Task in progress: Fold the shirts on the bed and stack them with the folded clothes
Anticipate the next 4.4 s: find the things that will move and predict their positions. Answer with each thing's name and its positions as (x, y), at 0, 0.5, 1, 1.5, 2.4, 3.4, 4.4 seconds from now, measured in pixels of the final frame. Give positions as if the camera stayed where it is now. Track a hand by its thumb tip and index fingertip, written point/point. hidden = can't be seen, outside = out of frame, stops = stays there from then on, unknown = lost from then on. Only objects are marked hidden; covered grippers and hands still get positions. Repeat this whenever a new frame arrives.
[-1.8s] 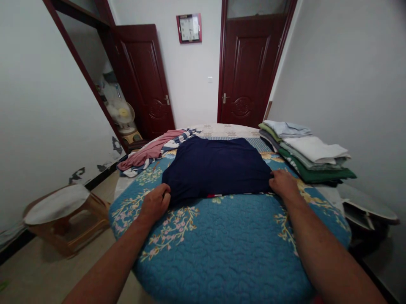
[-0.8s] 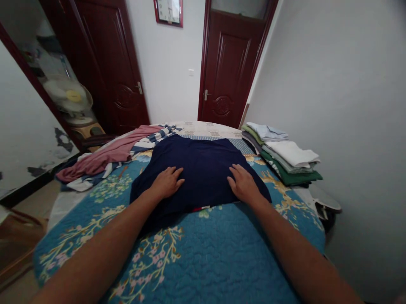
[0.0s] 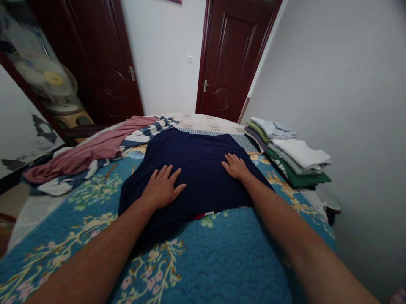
left hand: (185, 184)/(180, 170) (166, 170)/(156, 162) (210, 174)/(206, 161) (175, 153)/(168, 146) (190, 180)/(188, 168) (163, 209)/(154, 189) (177, 179)/(170, 168)
right hand: (222, 162)/(225, 156) (241, 158)/(242, 155) (240, 160)/(241, 158) (240, 161)/(240, 158) (215, 167)/(216, 158) (253, 194)/(257, 183) (220, 168)/(224, 160)

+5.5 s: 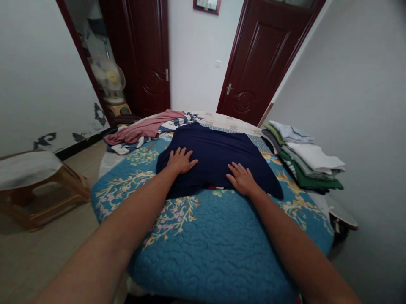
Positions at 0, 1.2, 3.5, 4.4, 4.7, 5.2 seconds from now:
navy shirt with red and white stripes: (214, 160) (223, 161) (217, 147) (217, 154) (218, 159) (216, 157)
left hand: (198, 159)/(191, 151) (181, 183)/(184, 186) (171, 147)/(170, 145) (160, 153)/(159, 151) (157, 160)/(156, 159) (195, 161)/(196, 156)
right hand: (227, 175)/(228, 166) (268, 189)/(264, 184) (264, 160)/(262, 157) (272, 171)/(270, 171) (272, 177)/(272, 179) (260, 172)/(260, 169)

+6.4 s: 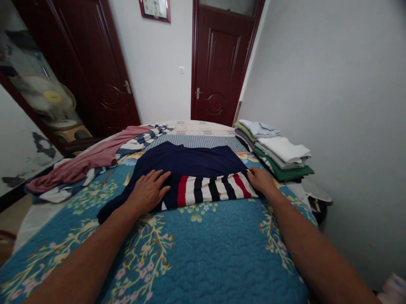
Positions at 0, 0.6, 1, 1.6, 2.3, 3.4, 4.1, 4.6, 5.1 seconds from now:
left hand: (168, 187)/(169, 174) (149, 181)/(146, 173) (148, 183)/(147, 174) (149, 183)/(146, 174) (131, 180)/(134, 172) (141, 166)/(138, 163) (173, 175)/(174, 169) (178, 179)/(174, 170) (174, 176)/(173, 170)
right hand: (248, 172)/(248, 170) (230, 153)/(233, 153) (229, 148)/(230, 149) (231, 145)/(234, 146) unknown

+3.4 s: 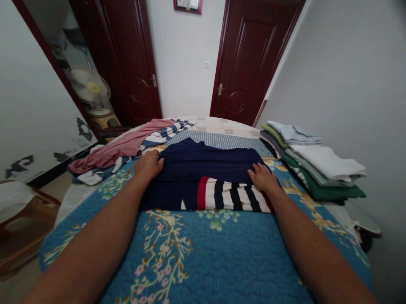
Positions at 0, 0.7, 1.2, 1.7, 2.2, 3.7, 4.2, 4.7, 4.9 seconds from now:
left hand: (163, 159)/(160, 156) (193, 173)/(193, 167) (197, 178)/(194, 168) (194, 174)/(193, 167) (189, 171)/(188, 166) (183, 165)/(173, 156) (176, 159)/(168, 152) (205, 185)/(207, 175) (211, 202)/(212, 187)
right hand: (249, 170)/(254, 165) (255, 170)/(258, 166) (256, 171)/(260, 166) (261, 167)/(261, 163) (204, 191)/(204, 177) (254, 176)/(255, 170) (256, 175)/(259, 169) (251, 178)/(252, 168) (218, 196)/(222, 179)

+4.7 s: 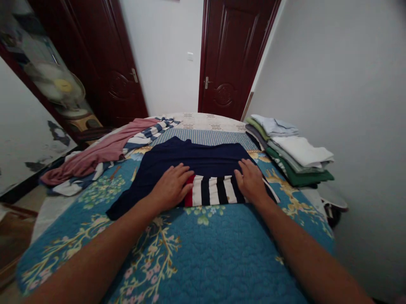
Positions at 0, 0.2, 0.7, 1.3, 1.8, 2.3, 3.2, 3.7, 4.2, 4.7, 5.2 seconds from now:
navy shirt with red and white stripes: (195, 174) (195, 174) (195, 174) (195, 174) (195, 174) (202, 177) (204, 181) (201, 182) stops
left hand: (191, 184)/(193, 173) (199, 199)/(200, 184) (187, 187)/(183, 173) (149, 168)/(148, 163) (163, 144)/(160, 142) (175, 137)/(172, 139) (155, 171)/(158, 170) (161, 175)/(165, 173) (169, 172)/(167, 163) (175, 171)/(179, 165) (170, 169)/(169, 164)
right hand: (236, 172)/(237, 163) (205, 192)/(209, 176) (239, 185)/(249, 174) (260, 174)/(265, 172) (239, 145)/(241, 139) (241, 147)/(240, 149) (257, 169)/(255, 169) (258, 170)/(255, 168) (254, 173)/(253, 169) (251, 173)/(247, 167) (253, 170)/(251, 168)

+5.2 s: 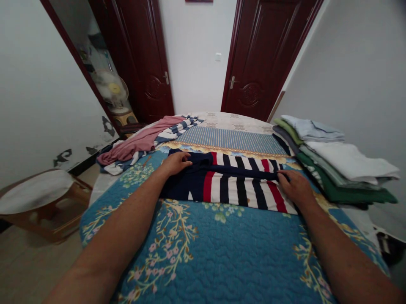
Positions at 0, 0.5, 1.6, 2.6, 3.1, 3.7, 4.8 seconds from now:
left hand: (191, 163)/(191, 159) (183, 155)/(184, 155) (209, 169)/(212, 162) (198, 168)/(198, 165) (176, 164)/(178, 164) (177, 166)/(176, 164) (178, 149)/(173, 147)
right hand: (278, 175)/(276, 173) (283, 177)/(278, 172) (281, 176)/(276, 173) (287, 183)/(285, 184) (285, 186)/(285, 190) (286, 186)/(288, 188) (283, 164)/(282, 160)

